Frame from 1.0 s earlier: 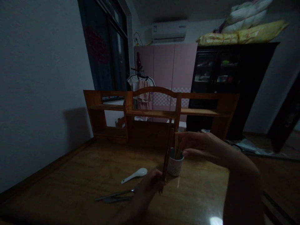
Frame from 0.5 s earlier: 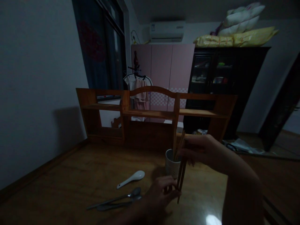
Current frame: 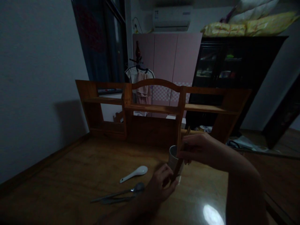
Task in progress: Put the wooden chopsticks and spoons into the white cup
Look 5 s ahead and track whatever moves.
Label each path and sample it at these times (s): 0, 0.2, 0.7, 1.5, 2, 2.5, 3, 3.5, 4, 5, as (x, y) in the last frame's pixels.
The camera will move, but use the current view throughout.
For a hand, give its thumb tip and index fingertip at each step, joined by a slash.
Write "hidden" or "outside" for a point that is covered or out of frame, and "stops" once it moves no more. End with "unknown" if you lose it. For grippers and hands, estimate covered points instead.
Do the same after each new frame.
left hand: (177, 182)/(175, 184) (177, 182)/(174, 182) (178, 182)/(176, 182) (178, 182)/(176, 182) (178, 181)/(175, 182) (178, 182)/(175, 182) (177, 181)/(177, 175) (177, 181)/(178, 176) (177, 181)/(177, 175) (176, 179)/(177, 170)
right hand: (179, 156)/(182, 159) (176, 156)/(179, 159) (172, 155)/(176, 157) (172, 155)/(175, 157) (172, 155)/(175, 157) (175, 154)/(177, 157) (176, 153)/(177, 155) stops

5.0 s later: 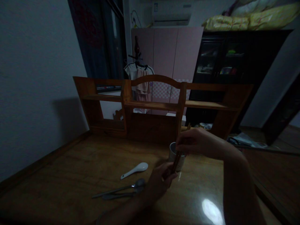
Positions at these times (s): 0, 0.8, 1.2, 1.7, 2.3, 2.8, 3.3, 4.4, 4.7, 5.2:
left hand: (177, 175)/(177, 166) (175, 172)/(175, 163) (178, 175)/(178, 169) (176, 172)/(180, 169) (177, 175)/(182, 175) (179, 175)/(182, 179) (177, 172)/(182, 176) (174, 169)/(180, 174) (173, 169)/(180, 171) (174, 174)/(181, 165)

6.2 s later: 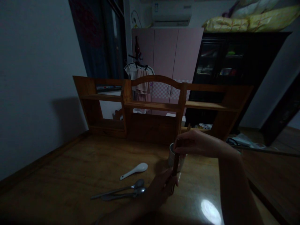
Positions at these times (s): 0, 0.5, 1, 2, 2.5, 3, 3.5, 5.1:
pair of dark wooden chopsticks: (176, 165) (176, 165) (175, 165) (172, 159) (208, 124) (189, 138) (186, 142) (188, 142)
left hand: (176, 177)/(181, 182) (178, 177)/(182, 169) (177, 177)/(183, 178) (173, 173)/(178, 176) (163, 161)/(170, 161) (164, 162)/(170, 162) stops
right hand: (177, 152)/(177, 153) (177, 150)/(176, 153) (176, 151)/(175, 153) (172, 142)/(175, 147) (226, 113)/(223, 114) (193, 126)/(195, 128) (191, 129)/(192, 131) (195, 135)/(194, 137)

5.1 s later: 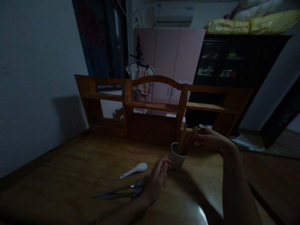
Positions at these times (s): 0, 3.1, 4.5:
right hand: (195, 136)/(194, 138) (191, 125)/(195, 132) (196, 131)/(195, 133)

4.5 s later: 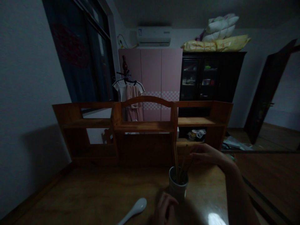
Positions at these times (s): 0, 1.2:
right hand: (192, 155)/(191, 155) (188, 147)/(183, 145)

